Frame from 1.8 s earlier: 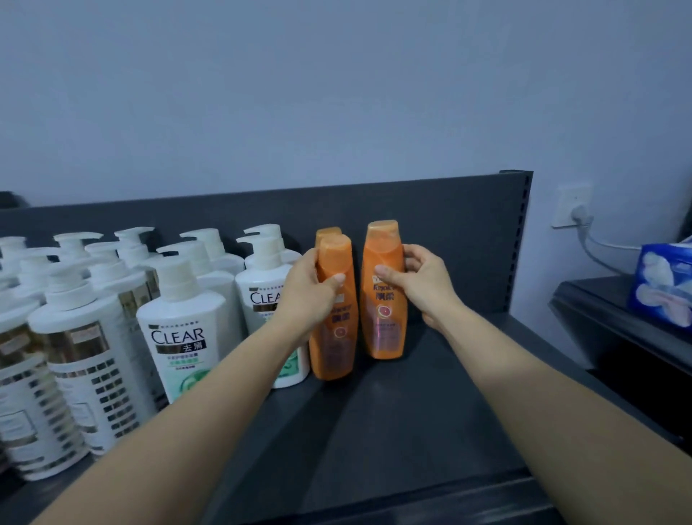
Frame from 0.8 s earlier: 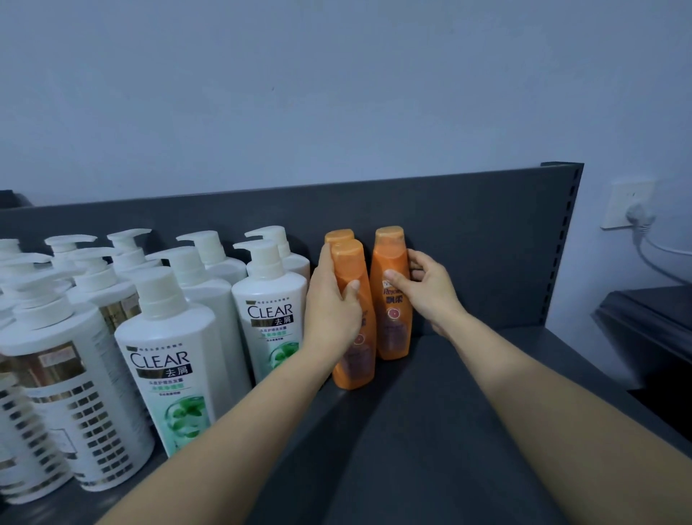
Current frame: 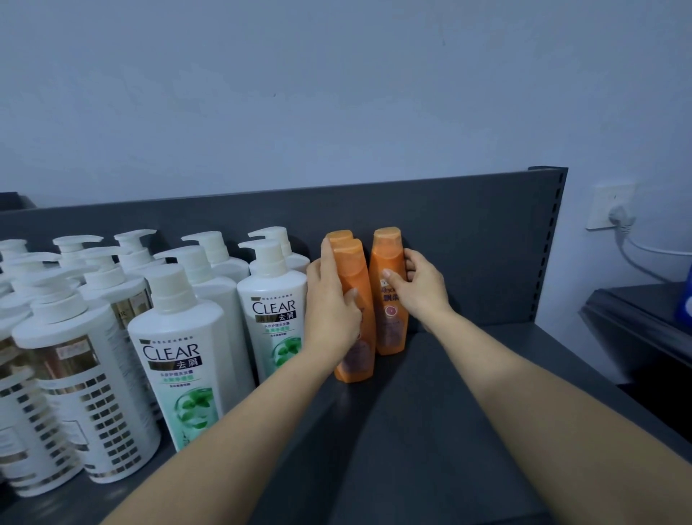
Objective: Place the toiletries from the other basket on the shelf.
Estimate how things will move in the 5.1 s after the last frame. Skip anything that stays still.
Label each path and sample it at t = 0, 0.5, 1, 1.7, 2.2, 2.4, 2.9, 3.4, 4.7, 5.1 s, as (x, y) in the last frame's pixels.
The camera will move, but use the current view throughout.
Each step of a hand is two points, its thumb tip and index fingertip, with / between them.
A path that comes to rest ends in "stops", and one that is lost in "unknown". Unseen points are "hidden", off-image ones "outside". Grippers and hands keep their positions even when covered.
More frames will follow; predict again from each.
white and gold Lux bottle: hidden hidden hidden outside outside outside outside outside outside (675, 517)
left hand: (352, 289)/(324, 235) (353, 315)/(338, 252) (441, 471)/(442, 389) outside outside outside outside outside outside outside/(686, 452)
right hand: (384, 269)/(402, 248) (390, 281)/(413, 253) (507, 436)/(526, 393) outside outside outside outside outside outside outside

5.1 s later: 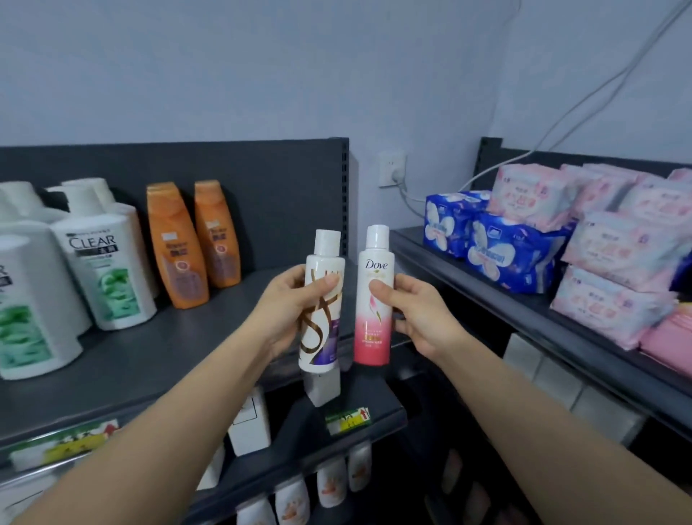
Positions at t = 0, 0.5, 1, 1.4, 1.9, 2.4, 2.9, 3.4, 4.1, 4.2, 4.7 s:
white and gold Lux bottle: (321, 303) (284, 257) (271, 252) (270, 244) (268, 242) (270, 241) (266, 227) stops
white and pink Dove bottle: (374, 297) (336, 250) (314, 243) (305, 237) (299, 233) (299, 233) (296, 228) stops
left hand: (338, 280)/(336, 276) (292, 238)/(289, 228) (276, 235)/(270, 226) (274, 225)/(267, 219) (269, 223)/(259, 214) (271, 224)/(249, 211) (306, 261)/(295, 238) (365, 421)/(365, 384) outside outside outside
right hand: (369, 287)/(368, 280) (330, 245)/(335, 232) (309, 237)/(309, 229) (301, 232)/(302, 224) (297, 230)/(295, 219) (298, 230)/(302, 215) (334, 257)/(341, 247) (420, 425)/(425, 406) outside outside outside

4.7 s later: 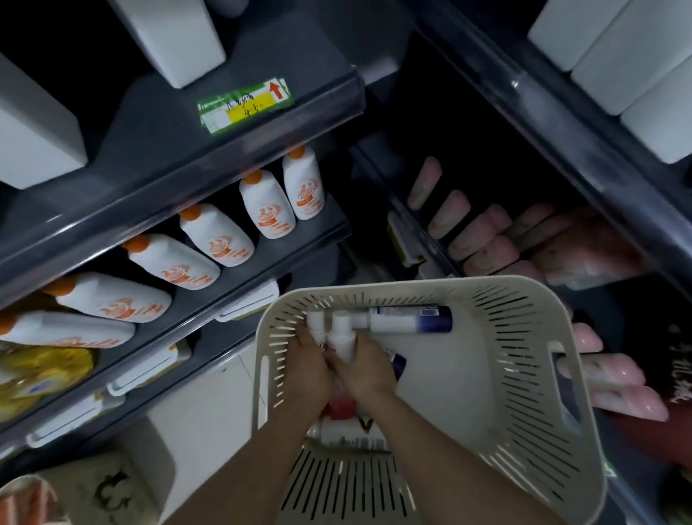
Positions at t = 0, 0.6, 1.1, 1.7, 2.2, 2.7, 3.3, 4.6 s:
white and pink Dove bottle: (316, 341) (342, 377) (350, 328) outside hidden hidden hidden hidden
white and pink Dove bottle: (343, 363) (379, 372) (423, 337) outside hidden hidden hidden hidden
left hand: (322, 343)/(314, 324) (348, 372)/(335, 326) (359, 323)/(358, 256) unknown
right hand: (321, 349)/(342, 343) (371, 348)/(370, 335) (393, 277)/(372, 292) unknown

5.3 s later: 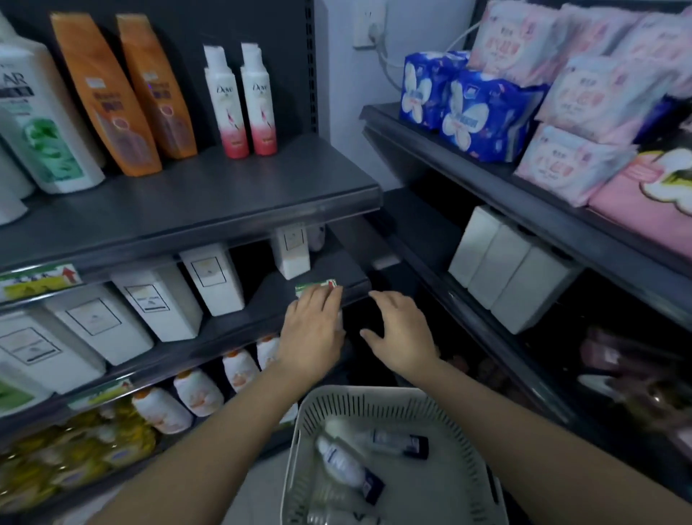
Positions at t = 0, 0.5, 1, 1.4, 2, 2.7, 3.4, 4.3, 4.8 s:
white and gold Lux bottle: (344, 517) (344, 517) (344, 517) (361, 524) (356, 464) (331, 397) (288, 278) (238, 144) (238, 140)
white and blue Dove bottle: (349, 469) (349, 469) (349, 469) (345, 467) (390, 459) (389, 406) (346, 276) (283, 136) (274, 139)
left hand: (340, 335)/(338, 289) (341, 477)/(343, 438) outside/(329, 512) outside/(330, 524) (354, 472)/(348, 447) (320, 368)/(328, 355) (294, 230)/(291, 226) (222, 104)/(221, 84) (226, 96)/(223, 76)
right hand: (360, 331)/(371, 292) (378, 460)/(382, 433) (375, 489)/(380, 471) (354, 494)/(358, 470) (375, 455)/(381, 451) (368, 395)/(372, 391) (336, 263)/(339, 248) (267, 120)/(273, 98) (260, 123)/(268, 103)

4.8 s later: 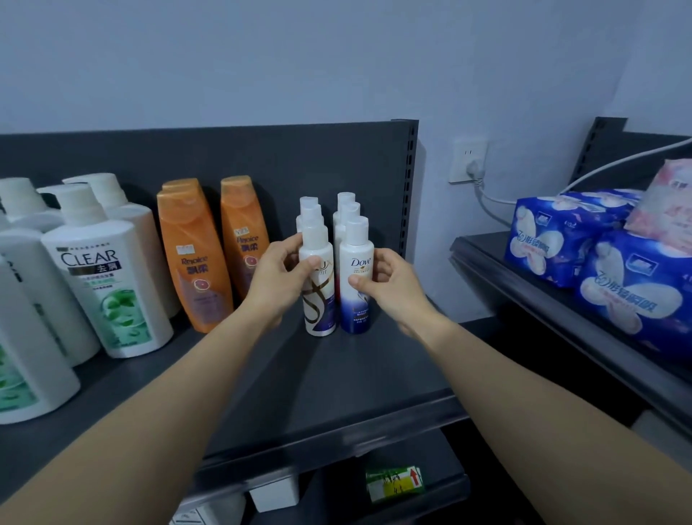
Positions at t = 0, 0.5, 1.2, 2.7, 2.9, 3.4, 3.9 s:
white and gold Lux bottle: (318, 281) (317, 276) (311, 268) stops
white and blue Dove bottle: (356, 275) (354, 271) (344, 257) stops
white and blue Dove bottle: outside outside outside outside outside outside (401, 378)
left hand: (316, 255)/(316, 231) (315, 252)/(304, 223) outside outside outside outside (338, 399)/(339, 352)
right hand: (350, 280)/(361, 257) (351, 277)/(369, 241) outside outside outside outside (393, 391)/(404, 349)

